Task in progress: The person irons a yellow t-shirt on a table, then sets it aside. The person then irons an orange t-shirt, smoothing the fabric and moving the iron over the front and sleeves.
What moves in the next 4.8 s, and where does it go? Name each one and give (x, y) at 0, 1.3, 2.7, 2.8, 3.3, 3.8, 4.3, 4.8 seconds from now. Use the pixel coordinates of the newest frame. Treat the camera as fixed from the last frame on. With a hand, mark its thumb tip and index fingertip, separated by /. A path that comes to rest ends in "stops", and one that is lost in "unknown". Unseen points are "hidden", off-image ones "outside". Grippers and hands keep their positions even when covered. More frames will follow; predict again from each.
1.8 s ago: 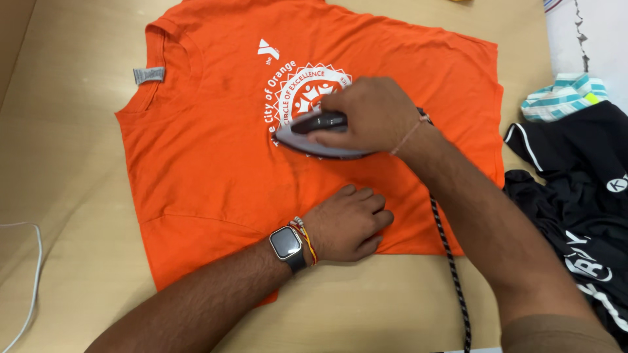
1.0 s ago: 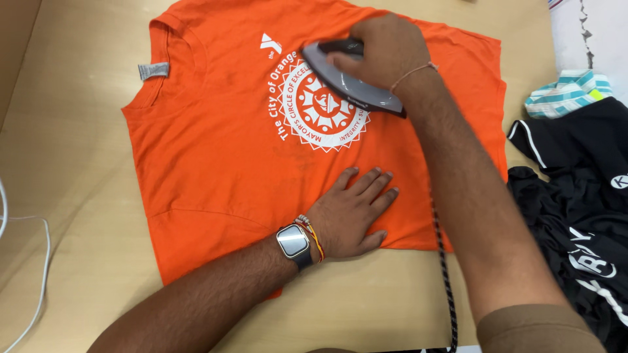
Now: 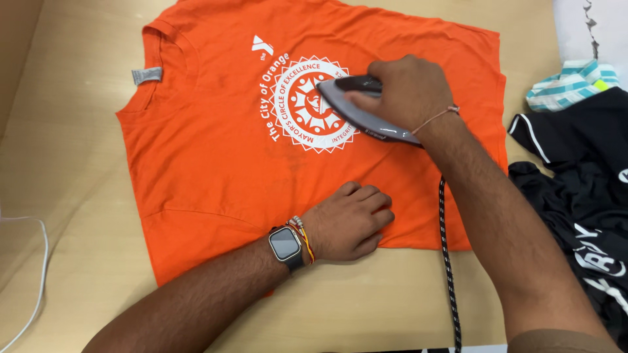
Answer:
grey and black clothes iron: (371, 108) (223, 95) (226, 67) (223, 66) (355, 82) (418, 117) (423, 135) (420, 136)
orange t-shirt with white logo: (314, 122) (314, 122) (314, 122) (314, 122) (321, 124) (330, 142) (339, 155) (336, 163)
left hand: (375, 238)/(382, 222) (251, 156)/(240, 154) (248, 157)/(234, 128) (240, 147)/(215, 107) (227, 140)/(174, 96) (231, 162)/(182, 111) (310, 71)/(295, 16) (294, 43)/(288, 41)
right hand: (350, 98)/(373, 84) (201, 94)/(226, 67) (195, 50)/(228, 34) (196, 55)/(228, 37) (335, 59)/(362, 52) (400, 96)/(427, 93) (408, 117)/(433, 110) (407, 120)/(432, 116)

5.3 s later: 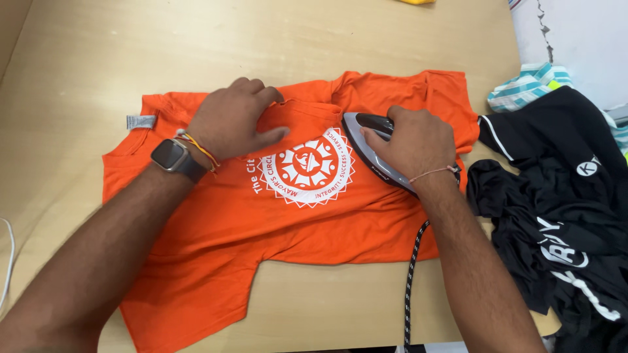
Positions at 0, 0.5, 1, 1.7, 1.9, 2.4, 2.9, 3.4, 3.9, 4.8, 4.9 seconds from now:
grey and black clothes iron: (381, 149) (380, 150) (380, 151) (384, 146) (344, 122) (212, 80) (205, 59) (204, 52) (209, 49) (243, 75) (241, 71)
left hand: (282, 128)/(275, 100) (268, 120)/(272, 110) unknown
right hand: (365, 134)/(393, 127) (363, 137)/(391, 130) (366, 137)/(394, 131) (362, 127)/(391, 122) (322, 107)/(352, 96) (185, 66)/(213, 48) (177, 47)/(199, 21) (178, 39)/(208, 19) (182, 43)/(210, 25) (217, 63)/(244, 37) (216, 59)/(243, 35)

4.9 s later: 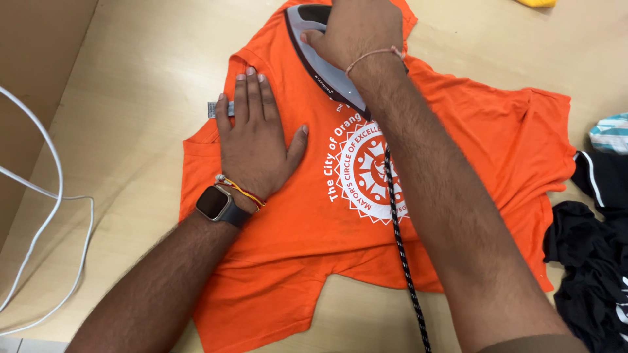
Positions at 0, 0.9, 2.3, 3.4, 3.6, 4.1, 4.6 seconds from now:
grey and black clothes iron: (327, 57) (346, 117) (403, 116) (351, 21) (353, 2) (360, 0) (337, 42)
orange t-shirt with white logo: (375, 184) (375, 184) (382, 187) (388, 189) stops
left hand: (305, 127)/(259, 78) (294, 133)/(257, 81) (337, 154)/(321, 98) (354, 160)/(352, 96) (355, 161)/(351, 97) (353, 164)/(349, 100) (353, 166)/(349, 105)
right hand: (305, 41)/(338, 18) (322, 107)/(354, 81) (381, 89)/(414, 84) (335, 11)/outside outside outside (316, 34)/(354, 11)

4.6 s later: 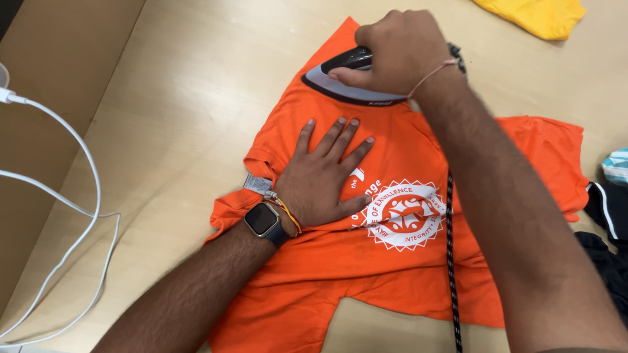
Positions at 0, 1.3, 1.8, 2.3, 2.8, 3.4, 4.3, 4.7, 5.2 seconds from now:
grey and black clothes iron: (357, 78) (348, 62) (385, 79) (390, 57) (392, 73) (379, 57) (447, 138) (424, 113) (430, 109)
orange t-shirt with white logo: (400, 220) (400, 220) (400, 220) (400, 220) (400, 220) (400, 220) (382, 198) (373, 185) (382, 189)
left hand: (370, 199)/(367, 139) (370, 199)/(368, 139) (368, 201)/(366, 141) (369, 198)/(365, 138) (369, 203)/(365, 142) (371, 201)/(365, 139) (360, 84)/(351, 40) (361, 65)/(355, 16) (347, 118)/(325, 62)
right hand: (338, 71)/(375, 50) (325, 50)/(363, 33) (364, 76)/(401, 53) (370, 45)/(407, 29) (365, 59)/(404, 48) (358, 29)/(398, 34) (428, 116)/(463, 119) (410, 84)/(445, 93) (415, 93)/(447, 89)

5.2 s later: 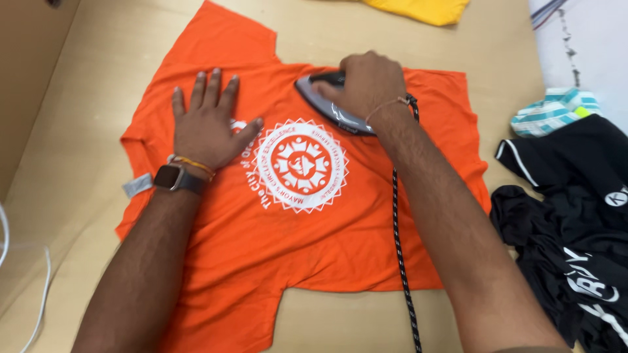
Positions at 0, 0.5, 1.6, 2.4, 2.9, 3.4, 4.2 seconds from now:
grey and black clothes iron: (338, 102) (451, 112) (270, 141) (468, 146) (470, 152) (351, 122) (458, 122)
left hand: (262, 122)/(233, 76) (261, 115)/(237, 76) (232, 145)/(210, 104) (235, 157)/(208, 110) stops
right hand: (319, 90)/(349, 83) (434, 81)/(464, 93) (256, 113)/(269, 108) (475, 109)/(484, 116) (461, 111)/(472, 111) (340, 92)/(351, 88) (461, 88)/(473, 92)

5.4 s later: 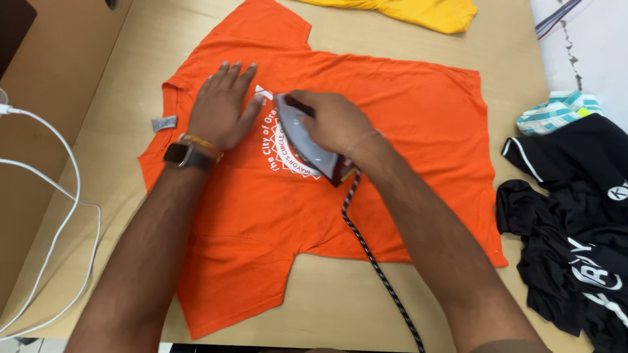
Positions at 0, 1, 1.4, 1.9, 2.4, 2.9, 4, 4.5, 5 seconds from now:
grey and black clothes iron: (310, 137) (479, 115) (476, 114) (284, 175) (392, 183) (488, 199) (406, 220) (506, 236) (591, 270)
left hand: (259, 102)/(249, 67) (267, 83)/(248, 44) (279, 140)/(259, 92) (251, 179)/(230, 134) (255, 173)/(234, 131) (256, 175)/(236, 132) (284, 216)/(271, 166) stops
right hand: (304, 120)/(293, 96) (486, 93)/(492, 76) (475, 95)/(481, 70) (272, 154)/(267, 121) (394, 166)/(391, 137) (498, 180)/(505, 159) (404, 208)/(403, 174) (511, 225)/(523, 198) (587, 273)/(616, 277)

